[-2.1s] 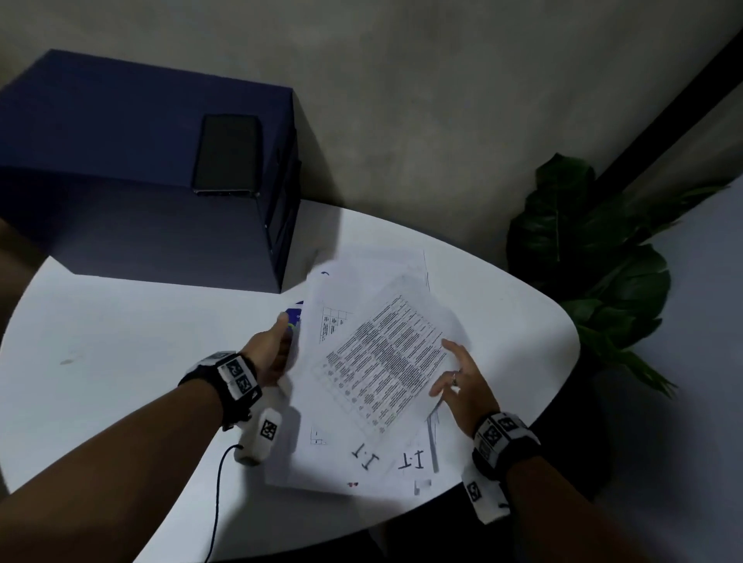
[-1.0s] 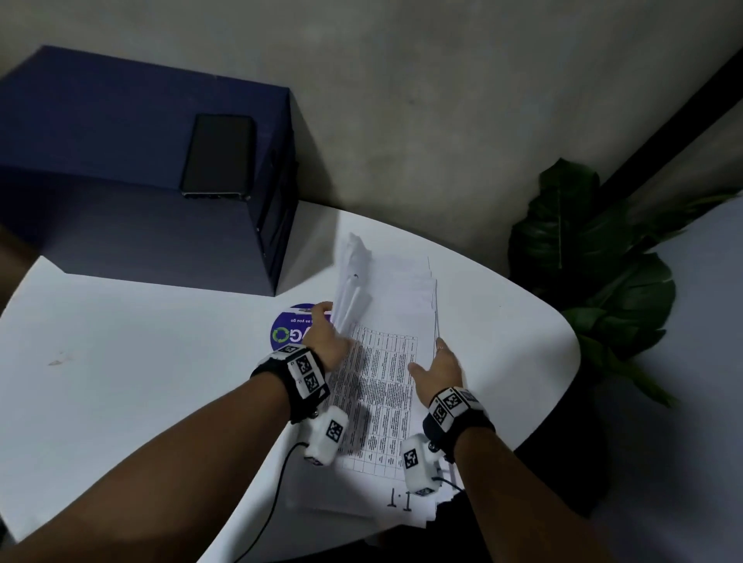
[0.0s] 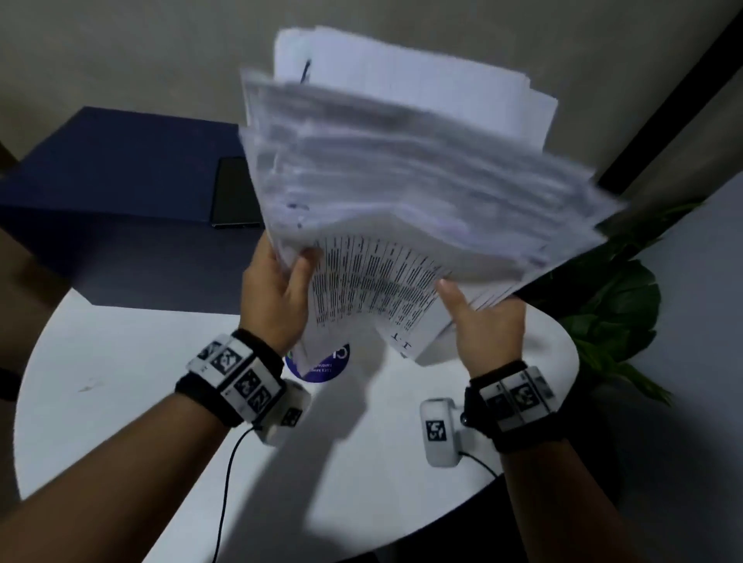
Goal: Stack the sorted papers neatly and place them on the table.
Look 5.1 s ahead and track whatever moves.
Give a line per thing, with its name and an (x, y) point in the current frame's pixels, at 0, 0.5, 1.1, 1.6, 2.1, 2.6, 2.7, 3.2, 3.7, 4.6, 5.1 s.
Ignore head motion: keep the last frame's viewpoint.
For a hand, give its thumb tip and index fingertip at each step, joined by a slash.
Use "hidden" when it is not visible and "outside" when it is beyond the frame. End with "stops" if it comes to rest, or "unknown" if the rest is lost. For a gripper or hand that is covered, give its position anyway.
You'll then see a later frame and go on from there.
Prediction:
stack of white printed papers: (389, 232) (373, 306) (376, 413) (383, 372) (395, 302) (395, 312) (392, 317) (387, 322) (385, 313) (385, 324) (384, 323)
left hand: (313, 248)/(309, 231) (325, 293)/(323, 267) (345, 367)/(323, 362) (341, 335)/(334, 327) (345, 306)/(320, 263) (351, 322)/(347, 288) (348, 322)/(345, 287) (352, 316)/(347, 279) (337, 294)/(336, 277) (322, 249)/(327, 238) (352, 307)/(328, 261)
right hand: (439, 284)/(452, 291) (424, 306)/(440, 294) (417, 376)/(430, 355) (435, 353)/(438, 341) (424, 321)/(452, 297) (435, 309)/(484, 274) (443, 303)/(521, 257) (435, 292)/(470, 236) (441, 312)/(458, 301) (483, 289)/(479, 282) (442, 308)/(475, 288)

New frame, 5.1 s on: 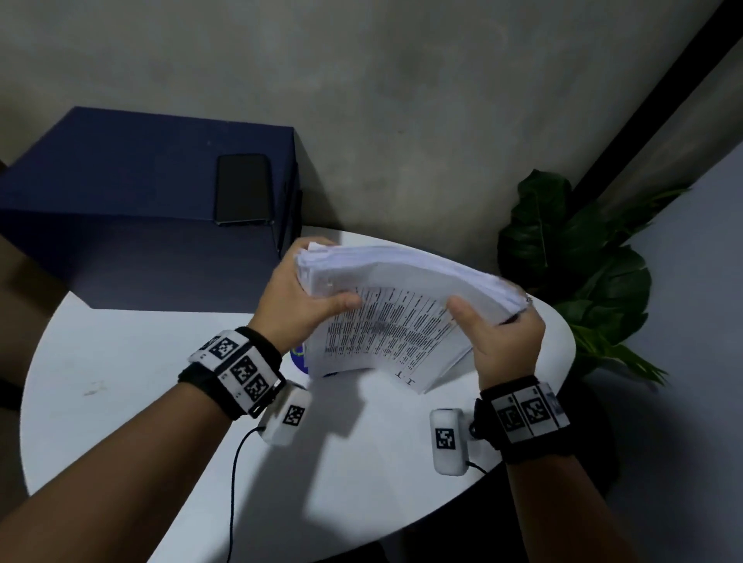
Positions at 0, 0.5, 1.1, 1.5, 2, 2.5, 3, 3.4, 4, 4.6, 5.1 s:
stack of white printed papers: (395, 313) (396, 318) (388, 322) (394, 294) (400, 284) (388, 338) (383, 336) (380, 336) (383, 339) (407, 298) (402, 335)
left hand: (363, 298)/(337, 255) (326, 256)/(327, 241) (366, 302)/(316, 245) (383, 264)/(359, 260) (305, 283)/(301, 268) (307, 329)/(298, 318) (298, 297)/(305, 297) (332, 315)/(336, 289) (328, 308)/(331, 299) (361, 293)/(355, 284) (349, 325)/(341, 295)
right hand: (450, 296)/(481, 276) (490, 281)/(493, 270) (428, 310)/(446, 304) (428, 279)/(468, 244) (469, 311)/(481, 301) (456, 344)/(477, 327) (482, 325)/(478, 321) (444, 341)/(458, 314) (454, 343)/(459, 318) (466, 304)/(562, 271) (437, 335)/(464, 313)

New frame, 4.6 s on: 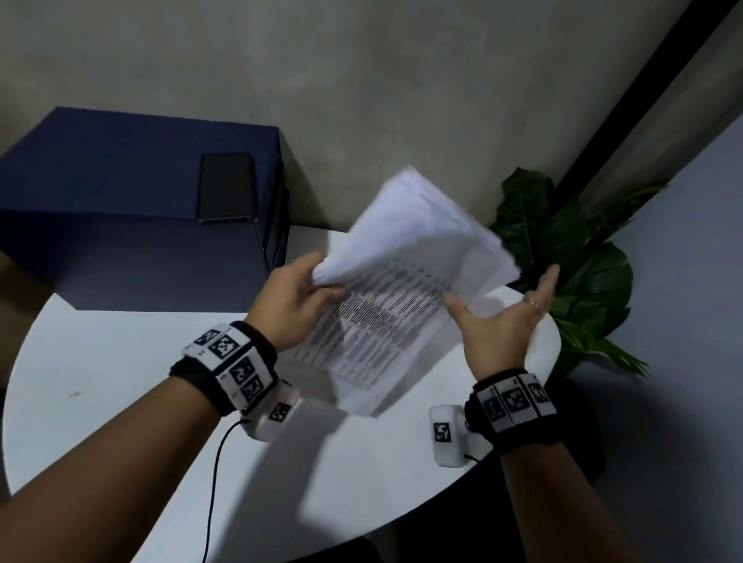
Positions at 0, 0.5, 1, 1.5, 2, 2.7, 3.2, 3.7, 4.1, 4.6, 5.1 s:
stack of white printed papers: (389, 293) (385, 329) (379, 318) (379, 315) (381, 286) (376, 333) (364, 385) (369, 322) (372, 339) stops
left hand: (343, 288)/(337, 279) (332, 321)/(324, 292) (305, 256)/(311, 240) (331, 273)/(287, 223) (314, 256)/(321, 244) (293, 335)/(293, 321) (301, 356)/(278, 349) (287, 333)/(284, 322) (294, 329)/(280, 307) (274, 301)/(292, 297) (297, 315)/(305, 294)
right hand: (447, 298)/(539, 264) (418, 329)/(444, 306) (464, 280)/(466, 274) (422, 301)/(440, 290) (448, 288)/(539, 268) (437, 356)/(449, 354) (435, 371)/(453, 361) (447, 338)/(453, 329) (442, 355)/(465, 340) (464, 325)/(463, 320) (439, 345)/(447, 317)

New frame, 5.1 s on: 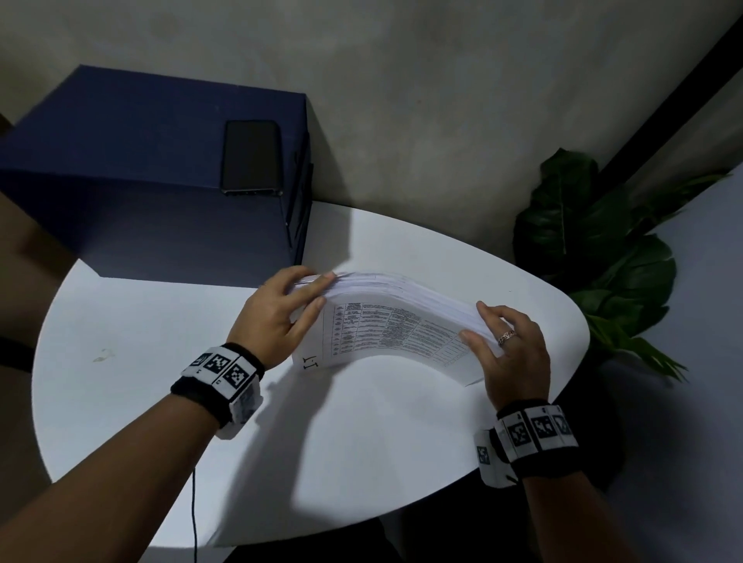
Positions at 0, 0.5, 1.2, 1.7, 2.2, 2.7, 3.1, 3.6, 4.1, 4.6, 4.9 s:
stack of white printed papers: (392, 322) (397, 321) (421, 270) (408, 304) (405, 296) (406, 300) (407, 263) (400, 268) (383, 344) (384, 331) (393, 315)
left hand: (320, 296)/(329, 274) (332, 291)/(335, 278) (370, 260)/(369, 246) (372, 287)/(341, 258) (359, 238)/(337, 215) (376, 259)/(327, 205) (370, 239)/(357, 239) (320, 276)/(311, 263) (305, 317)/(291, 307) (305, 325)/(302, 317) (305, 314)/(305, 297)
right hand: (466, 335)/(477, 307) (475, 328)/(483, 318) (469, 278)/(543, 246) (448, 305)/(476, 288) (453, 290)/(492, 264) (443, 290)/(459, 281) (455, 263)/(517, 229) (467, 317)/(484, 311) (468, 339)/(476, 330) (463, 344)/(466, 338) (474, 344)/(489, 332)

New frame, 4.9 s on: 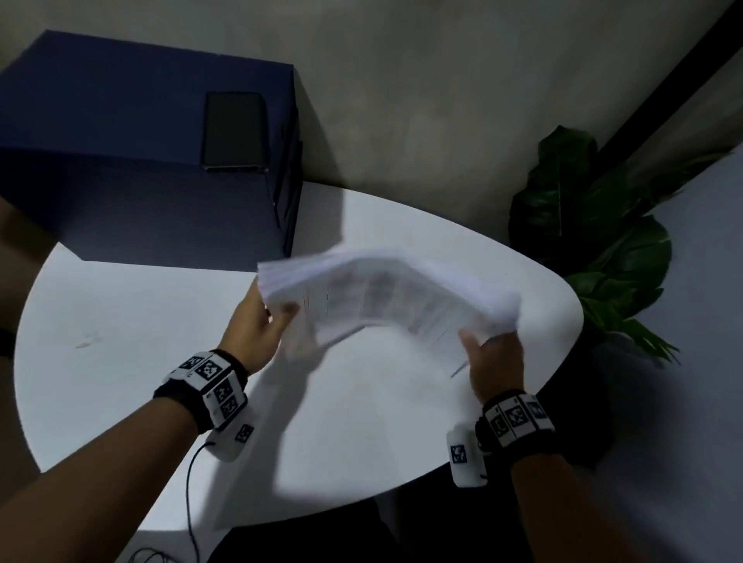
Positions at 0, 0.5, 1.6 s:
stack of white printed papers: (385, 298) (384, 303) (407, 272)
left hand: (295, 298)/(295, 280) (303, 295)/(296, 281) (334, 274)/(328, 274)
right hand: (467, 326)/(483, 314) (465, 326)/(473, 320) (483, 283)/(488, 282)

